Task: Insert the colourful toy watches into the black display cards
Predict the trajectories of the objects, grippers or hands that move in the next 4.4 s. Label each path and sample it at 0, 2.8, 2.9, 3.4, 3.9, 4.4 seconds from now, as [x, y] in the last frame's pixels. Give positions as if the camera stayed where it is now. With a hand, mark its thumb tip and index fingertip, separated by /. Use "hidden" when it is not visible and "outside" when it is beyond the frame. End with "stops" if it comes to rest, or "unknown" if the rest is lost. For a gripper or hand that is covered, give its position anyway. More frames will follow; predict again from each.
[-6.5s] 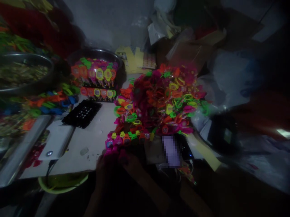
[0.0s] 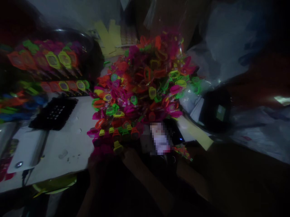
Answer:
yellow toy watch: [118, 148] [112, 148] stops
pink toy watch: hidden [155, 126] [157, 147] [131, 164] [129, 152] [124, 150]
right hand: [119, 153]/[114, 148] [157, 127]/[155, 123] [154, 146]/[153, 143] [126, 175]/[126, 162] [126, 155]/[125, 157] [127, 157]/[120, 150]

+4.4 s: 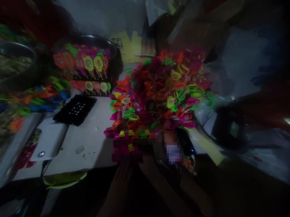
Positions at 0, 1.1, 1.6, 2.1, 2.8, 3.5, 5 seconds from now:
yellow toy watch: hidden hidden hidden hidden [220, 125] [214, 136] [146, 150]
pink toy watch: hidden hidden hidden hidden [163, 137] [164, 138] [139, 183]
left hand: [133, 183]/[132, 170] [134, 179]/[133, 168] [134, 178]/[132, 167] [134, 177]/[132, 166] [164, 163]/[167, 152] [166, 142]/[164, 135] [140, 191]/[137, 197]
right hand: [139, 160]/[133, 153] [131, 154]/[129, 146] [137, 161]/[133, 151] [185, 126]/[186, 121] [211, 120]/[214, 115] [198, 133]/[203, 126] [143, 158]/[139, 152]

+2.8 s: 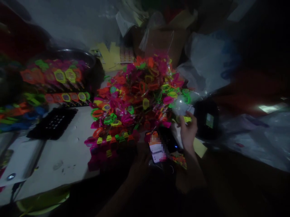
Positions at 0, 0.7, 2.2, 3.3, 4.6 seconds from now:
yellow toy watch: [187, 119] [178, 130] [127, 155] [125, 152] [119, 150]
pink toy watch: [148, 139] [147, 139] [120, 190] [117, 190] [121, 185]
left hand: [150, 165]/[152, 153] [149, 143]/[148, 137] [120, 199]/[118, 206] [116, 200]/[114, 206] [121, 195]/[117, 201]
right hand: [182, 116]/[186, 111] [170, 130]/[177, 123] [128, 163]/[124, 158] [127, 159]/[123, 156] [129, 167]/[124, 157]

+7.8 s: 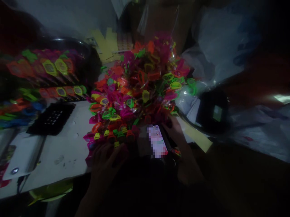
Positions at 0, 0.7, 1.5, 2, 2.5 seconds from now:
pink toy watch: [165, 119] [148, 161] [139, 151] [135, 147] [130, 146]
left hand: [120, 155]/[121, 145] [128, 170]/[135, 165] [119, 161]/[122, 150] [120, 160]/[121, 151] [122, 157]/[120, 151]
right hand: [163, 122]/[165, 112] [135, 167]/[144, 160] unknown

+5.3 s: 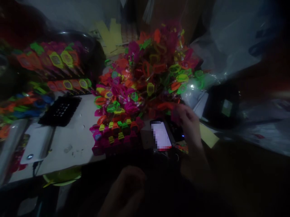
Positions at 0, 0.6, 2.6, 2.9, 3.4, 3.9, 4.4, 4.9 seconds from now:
pink toy watch: [177, 115] [145, 152] hidden [136, 136] stops
left hand: [142, 190]/[143, 181] [130, 162]/[132, 159] [128, 145]/[129, 134] [127, 145]/[128, 134] [129, 144]/[128, 134] [128, 144]/[129, 134] [129, 143]/[129, 135] [130, 142]/[129, 136]
right hand: [177, 109]/[173, 106] [149, 145]/[138, 149] unknown

